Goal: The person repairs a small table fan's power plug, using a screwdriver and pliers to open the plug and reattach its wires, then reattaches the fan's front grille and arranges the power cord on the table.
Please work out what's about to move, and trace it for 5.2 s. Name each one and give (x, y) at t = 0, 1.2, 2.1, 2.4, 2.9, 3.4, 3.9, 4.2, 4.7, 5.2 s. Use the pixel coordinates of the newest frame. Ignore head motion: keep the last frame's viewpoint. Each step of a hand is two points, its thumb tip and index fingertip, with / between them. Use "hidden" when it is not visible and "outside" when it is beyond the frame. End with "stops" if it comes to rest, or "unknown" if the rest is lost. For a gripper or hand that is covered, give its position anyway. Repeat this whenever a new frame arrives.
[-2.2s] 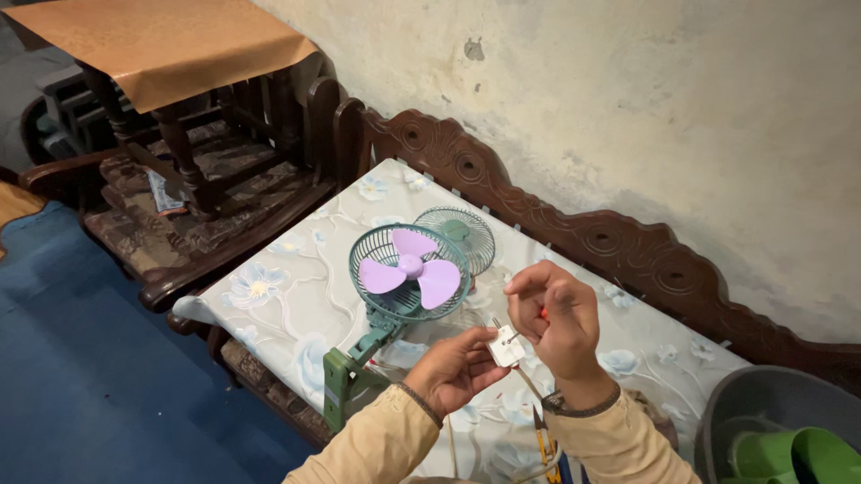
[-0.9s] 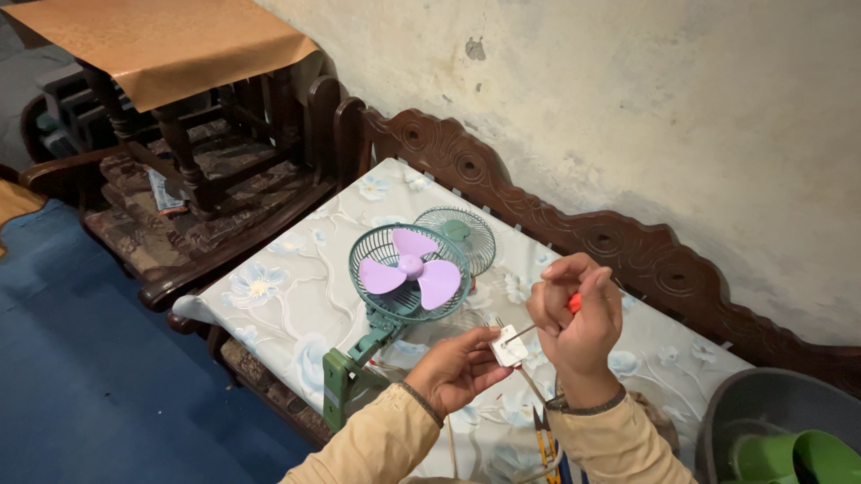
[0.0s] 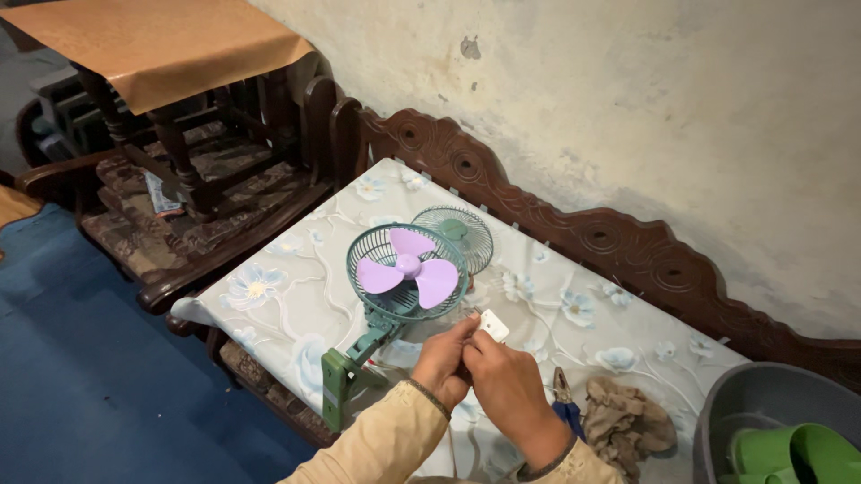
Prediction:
white two-pin plug with cord: (491, 327) (495, 342) (493, 348) (489, 339) (489, 338) (478, 335) (477, 334) (477, 330) (491, 342) (496, 344)
red-handled screwdriver: hidden hidden hidden (535, 330) hidden hidden hidden (521, 358) (533, 372) (524, 384)
left hand: (473, 315)/(475, 327) (481, 328)/(486, 336) (480, 335)/(486, 341) (473, 329)/(482, 337) (474, 325)/(482, 333) (464, 326)/(471, 333) (463, 324)/(469, 331) (461, 318)/(470, 325) (479, 325)/(482, 333) (486, 324)/(483, 329)
right hand: (474, 364)/(469, 358) (500, 338)/(501, 333) (499, 342)/(501, 336) (505, 337)/(503, 330) (495, 341)/(496, 335) (490, 354)/(482, 337) (484, 357)/(479, 337) (483, 355)/(484, 330) (505, 338)/(494, 333) (506, 339)/(500, 331)

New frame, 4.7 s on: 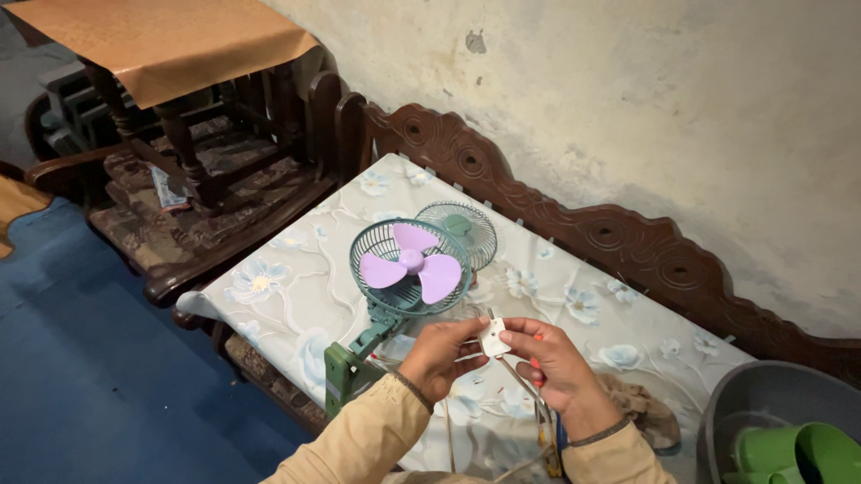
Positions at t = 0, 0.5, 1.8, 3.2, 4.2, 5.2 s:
white two-pin plug with cord: (494, 337) (499, 340) (488, 316) (473, 323) (476, 322) (442, 300)
red-handled screwdriver: (535, 368) (527, 380) hidden (503, 307) (500, 305) (467, 309)
left hand: (482, 320)/(486, 329) (489, 320)/(486, 325) (480, 316)/(488, 316) (475, 335)/(479, 326) (477, 332)/(480, 324) (445, 310)/(440, 296)
right hand: (508, 334)/(497, 329) (509, 335)/(504, 327) (484, 336)/(501, 293) (502, 312)/(496, 276) (496, 310)/(492, 275) (497, 335)/(478, 311)

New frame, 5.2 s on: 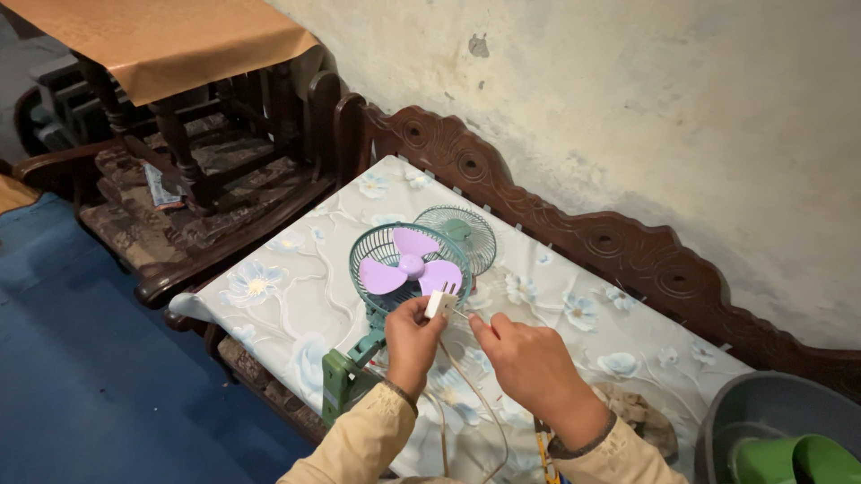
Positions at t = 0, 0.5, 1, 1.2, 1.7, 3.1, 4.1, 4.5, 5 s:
white two-pin plug with cord: (440, 305) (429, 295) (425, 294) (425, 293) (426, 296) (430, 300) (427, 297) (439, 307) (447, 312)
red-handled screwdriver: (467, 316) (456, 308) (460, 322) (455, 311) (459, 316) (455, 316) (462, 324) (469, 331) (498, 373)
left hand: (443, 315)/(438, 301) (433, 301)/(427, 290) (426, 301)/(420, 288) (426, 300)/(421, 288) (427, 303)/(422, 290) (436, 305)/(428, 295) (433, 302)/(423, 291) (442, 317)/(434, 291) (451, 323)/(448, 291)
right hand: (496, 343)/(478, 318) (473, 323)/(465, 308) (456, 324)/(462, 316) (458, 324)/(466, 321) (464, 326)/(461, 315) (464, 329)/(460, 319) (464, 321)/(464, 313) (482, 350)/(472, 327) (492, 346)/(475, 341)

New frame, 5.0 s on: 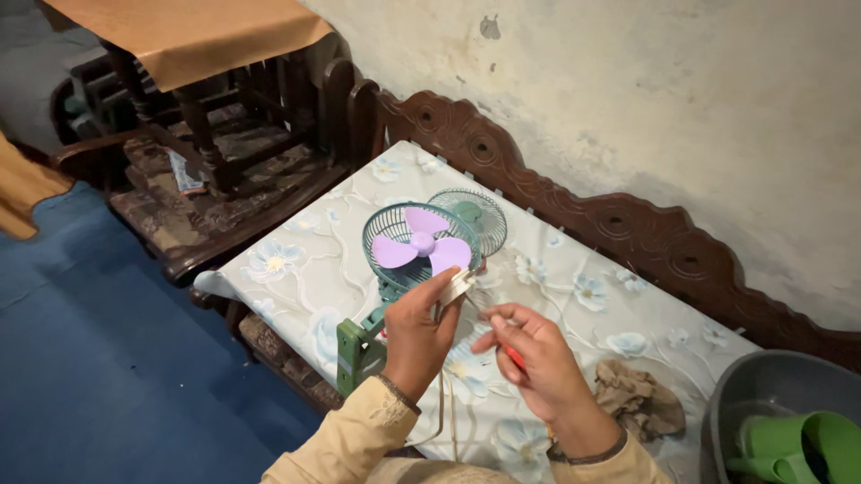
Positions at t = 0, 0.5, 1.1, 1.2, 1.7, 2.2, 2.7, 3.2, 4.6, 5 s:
white two-pin plug with cord: (456, 286) (466, 289) (465, 278) (468, 279) (466, 273) (459, 271) (453, 261) (457, 263) (461, 271) (459, 275)
red-handled screwdriver: (506, 347) (495, 315) (487, 295) (484, 297) (495, 312) (487, 307) (476, 283) (509, 327) (474, 291) (509, 341)
left hand: (460, 297)/(456, 266) (473, 300)/(466, 269) (471, 291)/(466, 256) (467, 298)/(469, 257) (464, 288)/(467, 244) (458, 287)/(462, 245) (455, 281)/(453, 241) (451, 284)/(459, 236) (454, 287)/(461, 246) (458, 287)/(463, 246)
right hand: (500, 321)/(484, 317) (507, 341)/(501, 316) (512, 331)/(494, 299) (509, 336)/(489, 301) (494, 329)/(493, 317) (502, 326)/(494, 302) (496, 315)/(486, 288) (502, 306)/(484, 301) (503, 328)/(479, 291) (505, 322)/(485, 310)

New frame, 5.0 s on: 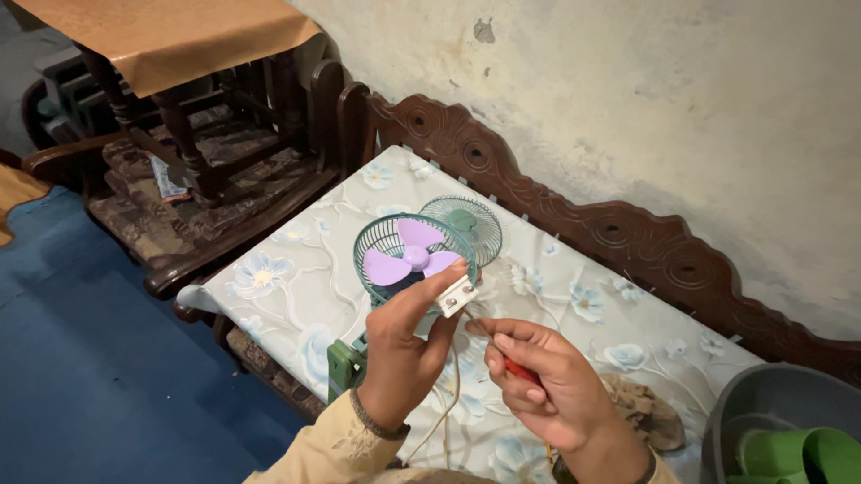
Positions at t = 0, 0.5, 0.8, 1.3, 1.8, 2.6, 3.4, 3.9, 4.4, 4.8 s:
white two-pin plug with cord: (456, 296) (454, 294) (456, 290) (458, 289) (461, 297) (471, 291) (459, 294) (561, 373) (579, 379) (569, 381)
red-handled screwdriver: (507, 360) (483, 325) (478, 315) (480, 315) (498, 337) (501, 335) (477, 321) hidden hidden hidden
left hand: (454, 308)/(460, 267) (462, 310)/(459, 265) (462, 309)/(453, 258) (462, 306)/(460, 271) (455, 308)/(461, 273) (458, 303)/(468, 264) (448, 310)/(456, 269) (546, 410)/(571, 345) (552, 409)/(586, 351) (554, 411)/(575, 356)
right hand: (503, 341)/(482, 328) (496, 350)/(491, 318) (493, 351)/(486, 317) (500, 348)/(493, 314) (504, 355)/(494, 325) (515, 350)/(496, 326) (495, 351)/(479, 315) (566, 358)/(551, 354) (571, 363)/(544, 351) (557, 364)/(568, 357)

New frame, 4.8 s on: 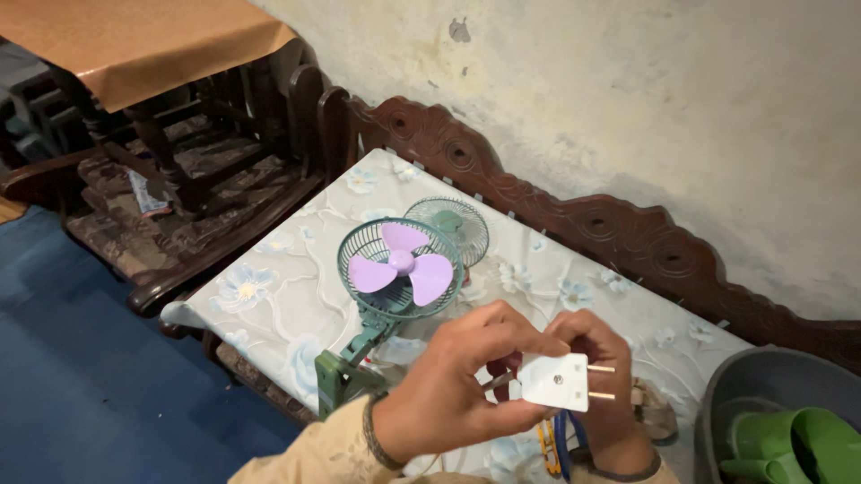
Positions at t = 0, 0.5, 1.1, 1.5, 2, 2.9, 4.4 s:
white two-pin plug with cord: (556, 380) (588, 393) (542, 353) (519, 327) (498, 307) (485, 310) (470, 311)
red-handled screwdriver: hidden hidden hidden hidden (565, 340) (520, 327) (513, 330)
left hand: (543, 411)/(561, 355) (573, 414)/(596, 360) (537, 377)/(558, 319) (530, 360)/(522, 298) (510, 331)/(498, 280) (493, 330)/(481, 286) (477, 327)/(463, 292)
right hand: (547, 361)/(557, 354) (555, 372)/(555, 370) (570, 368)/(547, 366) (599, 345)/(598, 311) (559, 351)/(563, 325) (515, 337)/(522, 318) (505, 333)/(513, 322)

